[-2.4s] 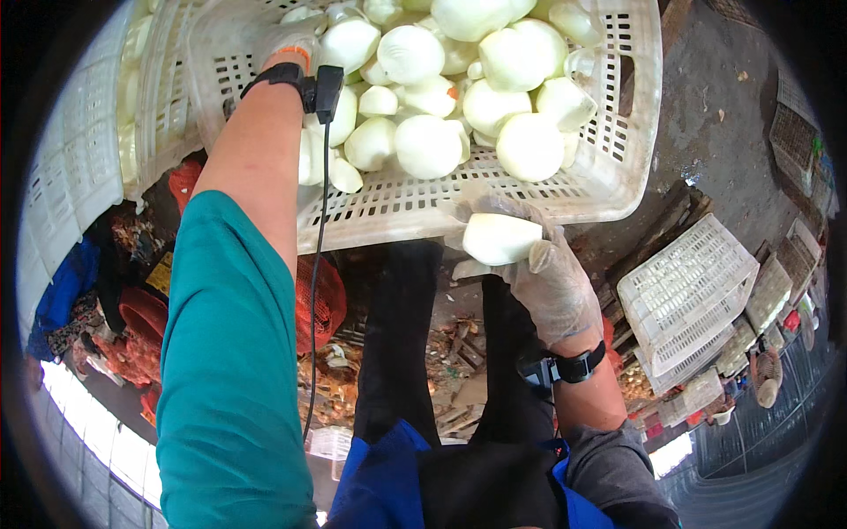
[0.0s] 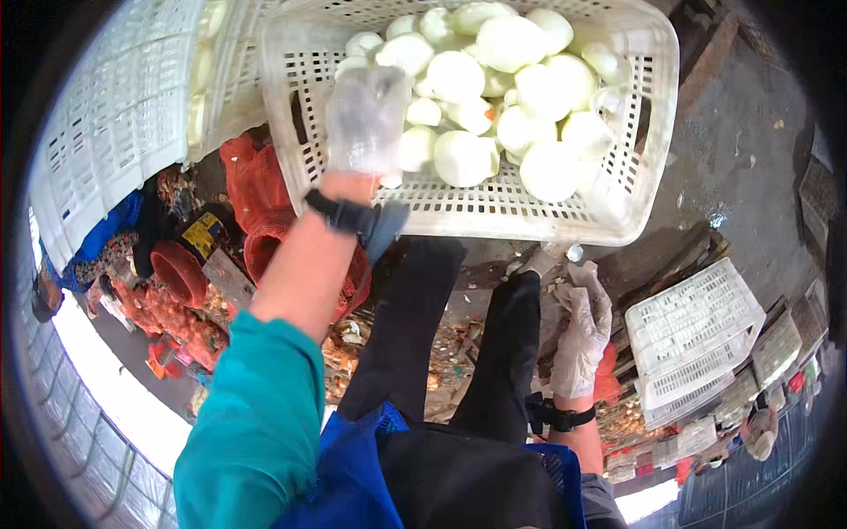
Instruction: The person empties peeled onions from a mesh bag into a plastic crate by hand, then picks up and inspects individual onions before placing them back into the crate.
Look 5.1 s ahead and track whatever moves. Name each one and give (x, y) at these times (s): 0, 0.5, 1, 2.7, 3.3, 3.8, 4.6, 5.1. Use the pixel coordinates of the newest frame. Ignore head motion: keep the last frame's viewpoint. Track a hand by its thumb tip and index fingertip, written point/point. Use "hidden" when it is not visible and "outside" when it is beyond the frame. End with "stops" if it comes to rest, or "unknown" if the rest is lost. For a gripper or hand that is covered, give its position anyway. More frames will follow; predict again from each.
large peeled onion: hidden hidden hidden (530, 156) (602, 176) (694, 406) hidden hidden
left hand: (408, 80)/(404, 79) (346, 111)/(308, 88) (332, 114)/(274, 102) (419, 40)/(423, 31) (566, 247)/(577, 204) (667, 359)/(688, 336) (431, 107)/(408, 100) (425, 110)/(413, 96)
right hand: (579, 294)/(586, 276) (507, 161)/(515, 135) (412, 36)/(420, 31) (560, 150)/(537, 133) (644, 195)/(602, 157) (697, 411)/(703, 391) (600, 304)/(618, 277) (512, 203)/(537, 164)

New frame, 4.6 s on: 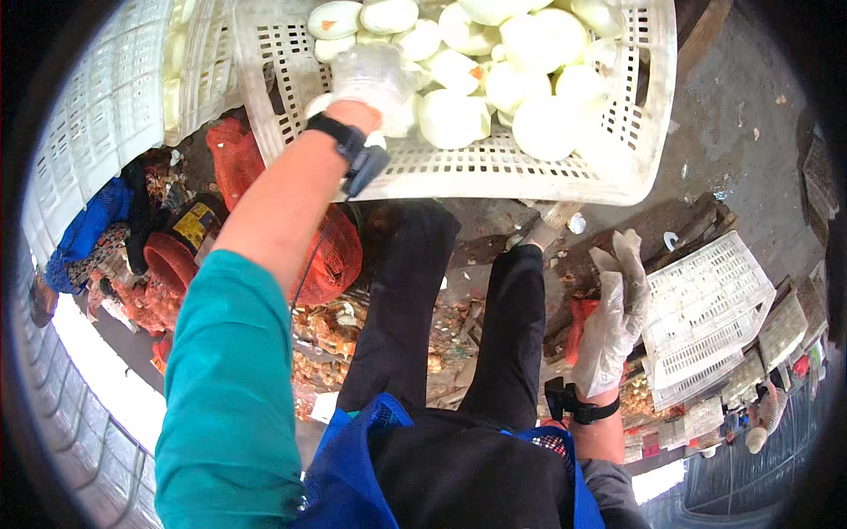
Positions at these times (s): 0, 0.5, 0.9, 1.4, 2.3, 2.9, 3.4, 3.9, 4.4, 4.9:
round peeled onion: (401, 116) hidden hidden hidden (501, 158) (564, 279) (560, 276) (552, 283) (571, 273) (565, 270)
left hand: (414, 73)/(390, 68) (409, 78)/(396, 65) (427, 74)/(393, 67) (425, 84)/(397, 66) (439, 81)/(424, 64) (499, 60)/(498, 40) (477, 50)/(490, 35) (501, 49)/(506, 40) (487, 48)/(509, 42) (492, 40)/(481, 31)
right hand: (610, 276)/(628, 245) (503, 159)/(529, 114) (470, 98)/(490, 88) (469, 105)/(485, 94) (515, 95)/(473, 112) (610, 242)/(559, 228) (617, 233)/(569, 228) (610, 237)/(557, 237) (633, 244)/(574, 218) (625, 234)/(564, 211)

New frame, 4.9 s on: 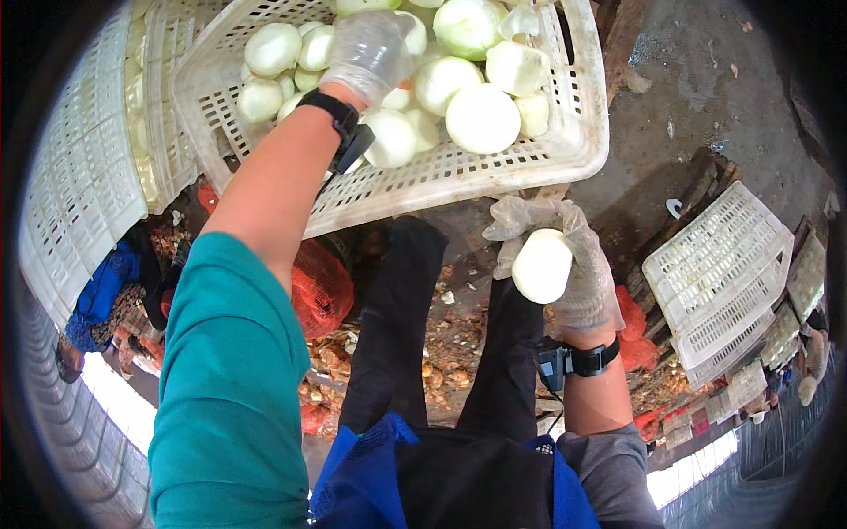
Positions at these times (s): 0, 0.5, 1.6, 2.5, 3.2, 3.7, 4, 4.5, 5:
round peeled onion: (543, 266) (602, 323) hidden hidden hidden hidden hidden hidden hidden
small peeled onion: (412, 34) (592, 297) hidden hidden hidden hidden hidden hidden hidden
left hand: (411, 50)/(399, 44) (585, 309)/(621, 271) (255, 156)/(243, 157) (257, 162)/(244, 161) (258, 160)/(245, 164) (273, 154)/(267, 145) (243, 165)/(245, 159) (239, 167)/(242, 161) (245, 162)/(243, 161)
right hand: (579, 213)/(513, 204) (606, 281)/(587, 245) (424, 153)/(426, 115) (369, 159)/(326, 136) (355, 147)/(351, 141) (431, 166)/(432, 157) (415, 151)/(422, 148) (413, 143)/(408, 139) (409, 146)/(404, 144)

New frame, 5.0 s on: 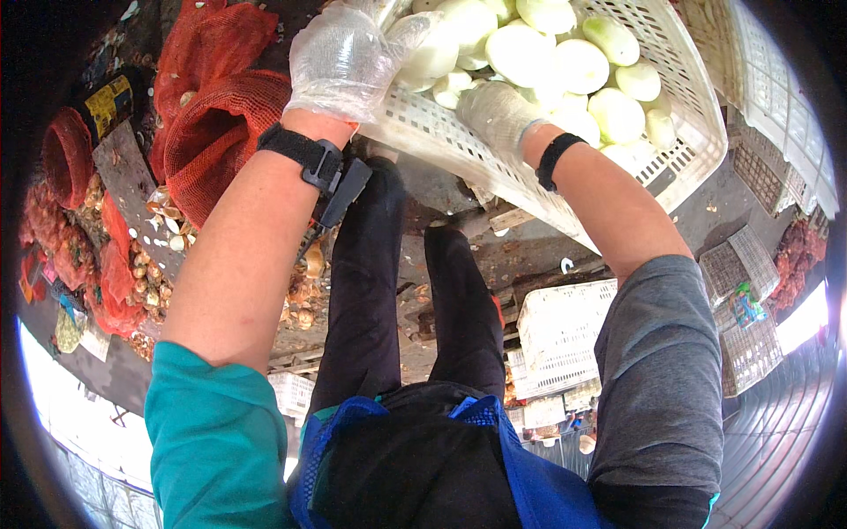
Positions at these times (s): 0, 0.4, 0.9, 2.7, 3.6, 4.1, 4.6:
left hand: (440, 19)/(409, 4) (437, 22)/(419, 1) (421, 17)/outside (331, 15)/outside (406, 16)/(356, 6) (406, 18)/(365, 12) (409, 21)/(368, 16)
right hand: (488, 122)/(480, 114) (492, 120)/(485, 110) (483, 115)/(474, 103) (593, 375)/(600, 376) (548, 86)/(556, 86) (586, 100)/(583, 98) (650, 169)/(658, 146)

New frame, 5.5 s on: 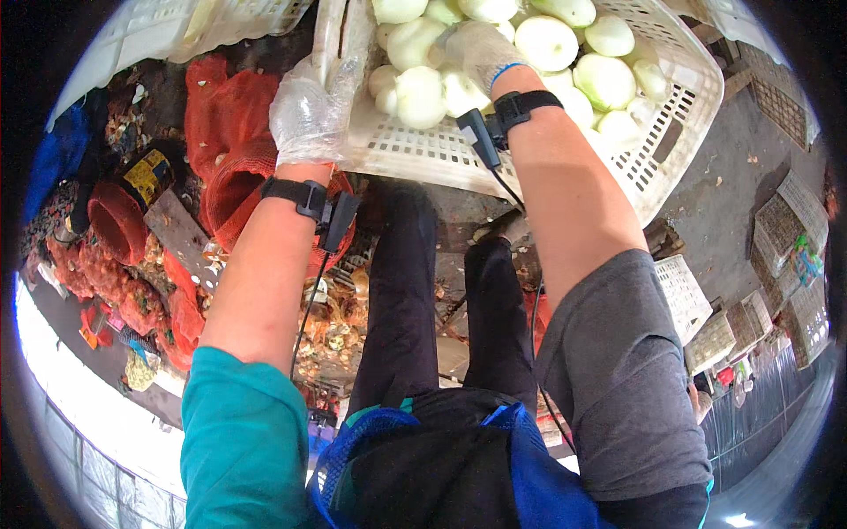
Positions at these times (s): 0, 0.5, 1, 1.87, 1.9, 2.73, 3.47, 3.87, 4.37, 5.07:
left hand: (353, 63)/(327, 68) (352, 64)/(325, 67) (338, 61)/(310, 71) (340, 65)/(306, 78) (339, 64)/(304, 76) (347, 63)/(314, 67) (350, 66)/(315, 74) (344, 69)/(317, 76) (352, 69)/(325, 74) (354, 67)/(322, 71)
right hand: (440, 59)/(444, 51) (600, 157)/(607, 155) (626, 130)/(630, 115) (618, 209)/(616, 185) (605, 197)/(600, 176) (574, 154)/(569, 150) (523, 136)/(519, 131) (524, 134)/(520, 130) (519, 140)/(516, 134) (523, 141)/(518, 132)

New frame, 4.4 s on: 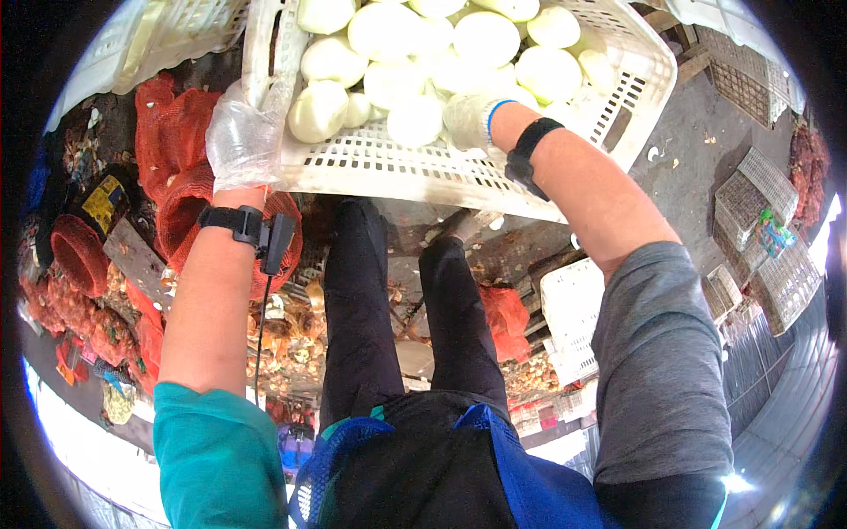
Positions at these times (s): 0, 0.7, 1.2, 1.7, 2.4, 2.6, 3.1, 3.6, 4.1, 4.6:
round peeled onion: hidden (469, 143) (469, 144) (569, 159) hidden hidden hidden hidden hidden hidden
left hand: (287, 83)/(263, 90) (289, 81)/(260, 86) (291, 78)/(267, 75) (286, 81)/(271, 85) (238, 86)/(225, 88) (234, 82)/(213, 84) (262, 78)/(232, 89) (273, 77)/(243, 85) (270, 78)/(237, 84) (264, 84)/(237, 90)
right hand: (462, 140)/(459, 133) (466, 141)/(461, 132) (475, 143)/(463, 133) (588, 154)/(569, 125) (617, 362)/(622, 360) (627, 299)/(630, 287) (549, 142)/(548, 131) (635, 182)/(642, 171) (534, 137)/(537, 128) (598, 151)/(602, 135)

